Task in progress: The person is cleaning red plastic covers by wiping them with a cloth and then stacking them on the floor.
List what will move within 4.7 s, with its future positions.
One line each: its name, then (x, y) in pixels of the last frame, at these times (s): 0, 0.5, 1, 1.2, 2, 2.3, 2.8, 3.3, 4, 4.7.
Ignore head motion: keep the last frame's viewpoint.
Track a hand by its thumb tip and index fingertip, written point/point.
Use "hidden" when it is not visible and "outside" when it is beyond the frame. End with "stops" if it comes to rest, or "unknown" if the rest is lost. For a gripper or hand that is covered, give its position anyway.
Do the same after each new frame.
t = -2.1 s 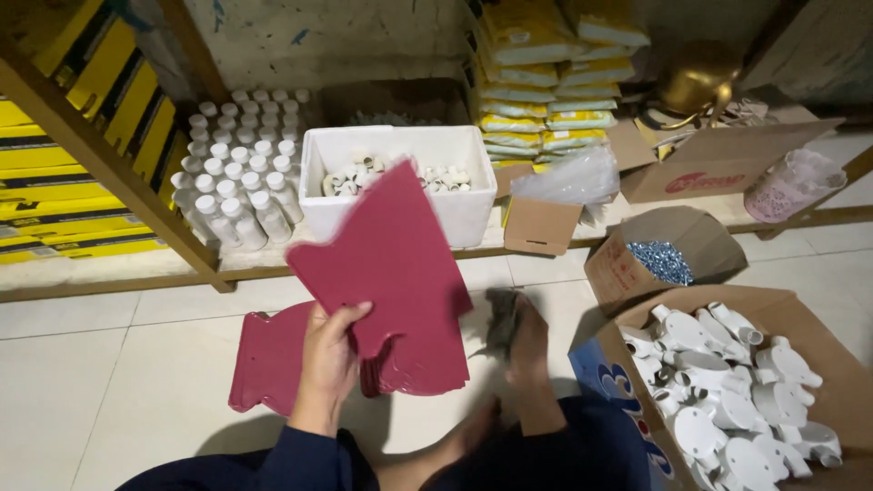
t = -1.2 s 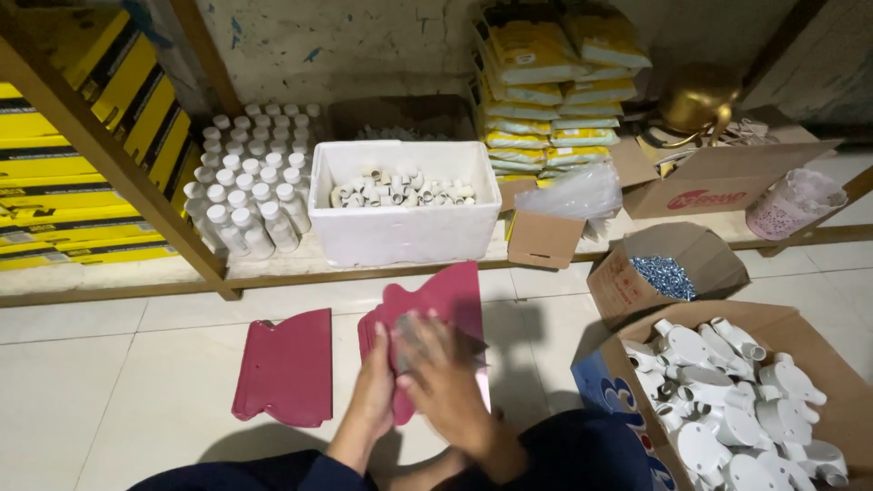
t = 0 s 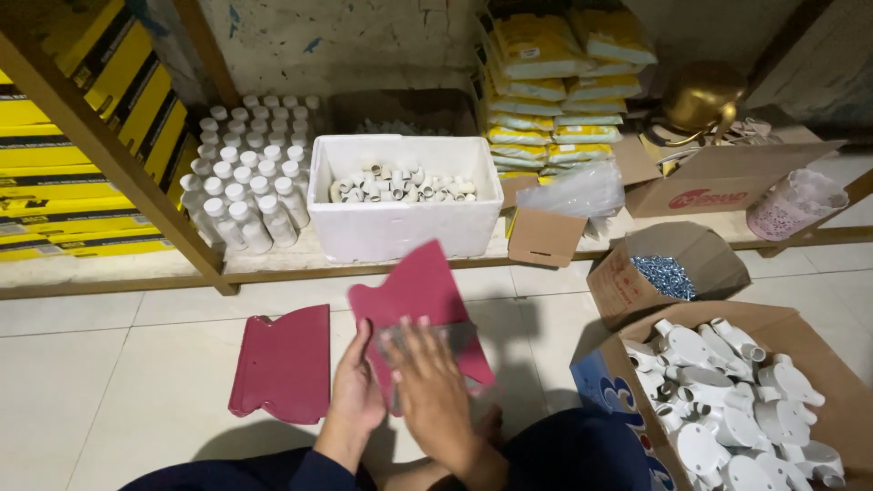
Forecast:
red plastic cover: (423, 321) (374, 293) (430, 341) (421, 329) (288, 361) stops
red plastic cover: (397, 352) (397, 352) (397, 352) (397, 352) (397, 352) (397, 352) (397, 352) (431, 338) (446, 331) (484, 349)
grey wiping cloth: (420, 348) (440, 331) (461, 407) (461, 398) (460, 365) (458, 364) (460, 362) (457, 360) (461, 356) (488, 302)
left hand: (367, 321)/(390, 309) (325, 302)/(347, 294) (365, 353)/(413, 349) (345, 330)/(342, 291) (253, 360)/(247, 352) (244, 373)/(235, 367) (384, 339)/(377, 337) (417, 356)/(383, 343) (421, 343)/(401, 329) (427, 392)/(424, 337)
right hand: (399, 372)/(382, 334) (445, 349)/(441, 315) (464, 323)/(461, 318) (456, 325)/(449, 316) (461, 323)/(461, 323) (457, 325)/(464, 325) (455, 321)/(461, 322) (459, 328)/(453, 322) (466, 326)/(461, 324) (477, 308)/(488, 273)

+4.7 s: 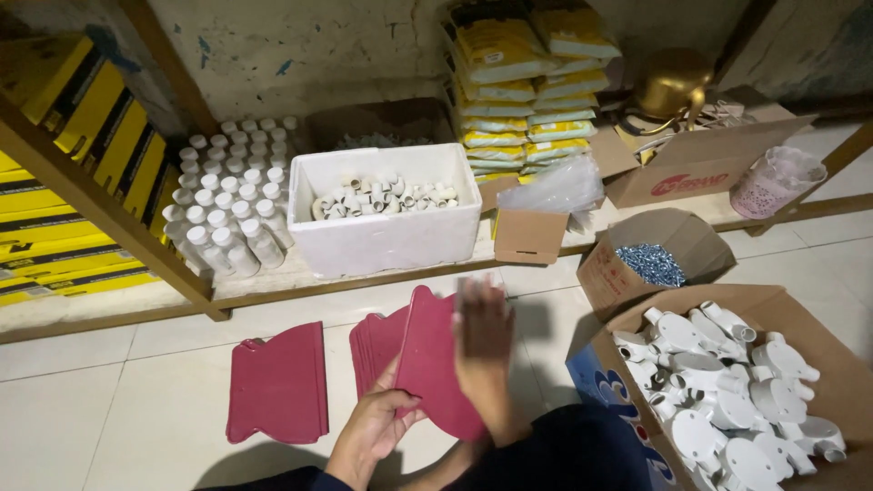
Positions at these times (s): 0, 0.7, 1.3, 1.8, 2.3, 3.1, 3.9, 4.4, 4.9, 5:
red plastic cover: (439, 361) (468, 364) (433, 324) (383, 295) (427, 313) (427, 357) (436, 366) (439, 350) (365, 286) (362, 281)
grey wiping cloth: (472, 307) (436, 315) (409, 337) (413, 338) (481, 360) (497, 334) (468, 318) (456, 318) (464, 331) (479, 337)
left hand: (419, 402)/(413, 347) (435, 413)/(426, 351) (385, 342)/(404, 329) (335, 319)/(356, 312) (378, 333)/(380, 321) (358, 320)/(366, 297) (407, 373)/(421, 342) (395, 350)/(399, 343) (324, 314)/(325, 294) (336, 319)/(320, 292)
right hand: (461, 315)/(469, 278) (425, 334)/(430, 295) (400, 360)/(400, 316) (413, 362)/(403, 325) (490, 299)/(460, 332) (481, 317)/(486, 306) (455, 329)/(458, 296) (440, 345)/(451, 303) (472, 326)/(466, 302) (501, 315)/(476, 308)

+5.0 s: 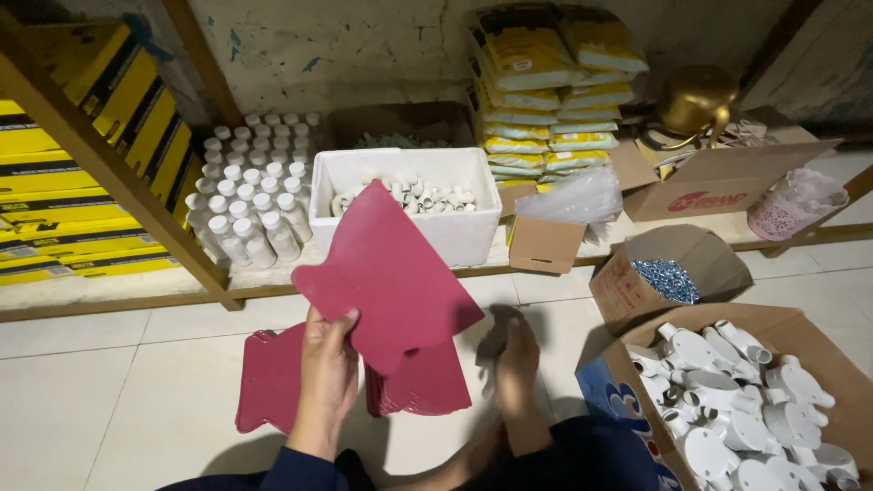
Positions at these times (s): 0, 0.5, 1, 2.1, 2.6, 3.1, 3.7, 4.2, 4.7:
red plastic cover: (386, 277) (433, 335) (345, 326) (269, 374) stops
red plastic cover: (431, 378) (431, 378) (431, 378) (431, 378) (431, 378) (405, 349) (378, 367) (394, 364) (359, 318)
grey wiping cloth: (494, 341) (484, 351) (474, 361) (458, 370) (441, 368) (446, 336) (380, 307) (335, 334) (346, 381)
left hand: (356, 313)/(342, 285) (367, 326)/(375, 299) (303, 337)/(293, 319) (348, 340)/(347, 356) (401, 371)/(380, 372) (406, 355)/(406, 356) (363, 377)/(384, 371) (307, 365)/(378, 334) (285, 348)/(354, 334)
right hand: (517, 321)/(492, 312) (474, 329)/(471, 319) (466, 323)/(469, 327) (456, 336)/(451, 345) (442, 347)/(430, 334) (442, 311)/(436, 317) (373, 337)/(368, 292) (326, 382)/(315, 320) (346, 423)/(331, 373)

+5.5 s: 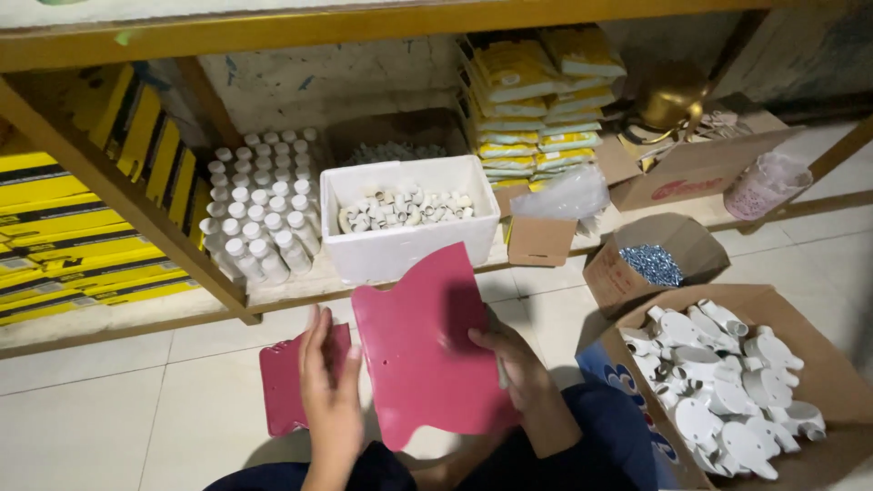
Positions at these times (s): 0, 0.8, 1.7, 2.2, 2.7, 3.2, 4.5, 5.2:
red plastic cover: (430, 349) (422, 365) (384, 305) (450, 333) (311, 365) (300, 378) (310, 378) (310, 378)
red plastic cover: (430, 361) (430, 361) (430, 361) (430, 361) (430, 361) (430, 361) (430, 361) (424, 334)
grey wiping cloth: (502, 366) (448, 297) (491, 351) (480, 357) (472, 361) (477, 369) (470, 371) (468, 352)
left hand: (354, 348)/(324, 313) (372, 349)/(416, 331) (362, 329)/(365, 313) (380, 353)/(397, 320) (278, 365)/(269, 353) (277, 396)/(261, 392) (414, 367)/(404, 373) (410, 368)/(400, 360)
right hand: (471, 334)/(459, 311) (442, 296)/(446, 253) (499, 316)/(490, 303) (482, 336)/(464, 320) (461, 341)/(470, 343) (469, 353)/(469, 351) (459, 357)/(467, 358) (475, 329)/(467, 332)

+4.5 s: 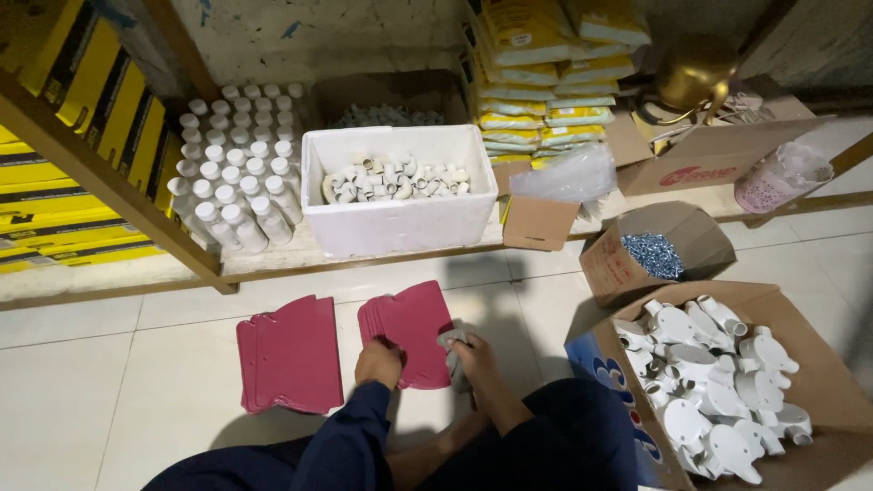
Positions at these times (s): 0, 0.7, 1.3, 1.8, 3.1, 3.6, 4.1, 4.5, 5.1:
red plastic cover: (413, 334) (408, 319) (438, 338) (421, 348) (365, 292) (440, 322) (429, 324) (420, 338) (427, 340)
grey wiping cloth: (457, 356) (455, 338) (400, 305) (432, 301) (524, 347) (470, 344) (393, 339) (439, 305) (411, 316)
left hand: (399, 348)/(388, 353) (394, 352)/(383, 344) (402, 363)/(397, 354) (378, 327)/(417, 312) (353, 329)/(348, 305) (352, 332)/(351, 292) (347, 325)/(395, 307) (361, 335)/(401, 310) (353, 341)/(380, 307)
right hand: (446, 342)/(454, 343) (465, 314)/(456, 317) (403, 331)/(392, 290) (406, 323)/(402, 279) (508, 362)/(535, 309) (490, 325)/(473, 304) (394, 380)/(386, 329) (426, 309)/(433, 256) (398, 323)/(386, 270)

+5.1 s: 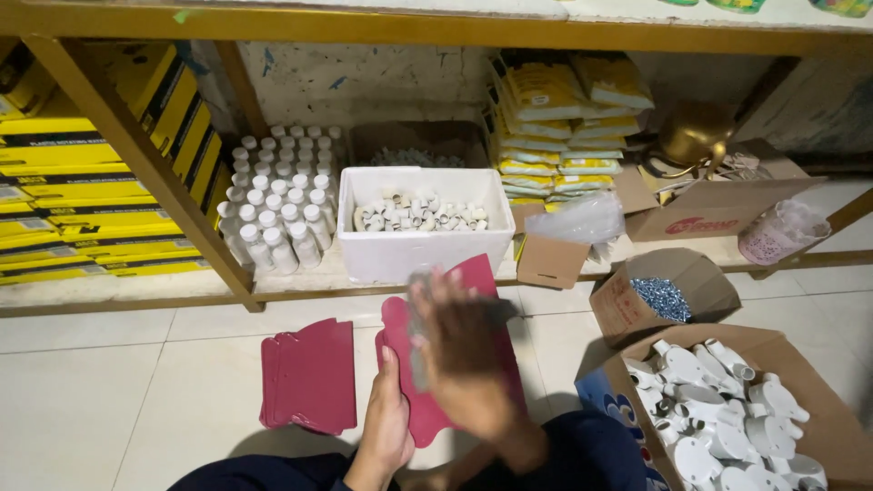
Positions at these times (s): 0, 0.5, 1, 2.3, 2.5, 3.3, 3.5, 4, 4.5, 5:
red plastic cover: (450, 349) (427, 313) (411, 305) (365, 353) (309, 373) (302, 374) stops
red plastic cover: (423, 361) (423, 361) (423, 361) (423, 361) (423, 361) (423, 361) (423, 361) (423, 360) (422, 341) (441, 346)
grey wiping cloth: (436, 327) (420, 362) (435, 384) (449, 392) (462, 387) (469, 378) (473, 381) (469, 381) (516, 343) (458, 318)
left hand: (383, 347)/(405, 320) (358, 329)/(394, 317) (345, 321)/(376, 302) (318, 366)/(318, 359) (275, 381)/(278, 387) (337, 374)/(321, 373) (410, 379)/(384, 372) (404, 377)/(393, 379) (395, 382)/(397, 348) (424, 380)/(426, 351)
right hand: (424, 333)/(416, 284) (412, 411)/(394, 356) (450, 409)/(430, 374) (438, 374)/(435, 375) (457, 365)/(459, 376) (465, 349)/(484, 357) (467, 349)/(484, 357) (466, 353)/(478, 361) (532, 320)/(514, 318) (444, 326)/(449, 287)

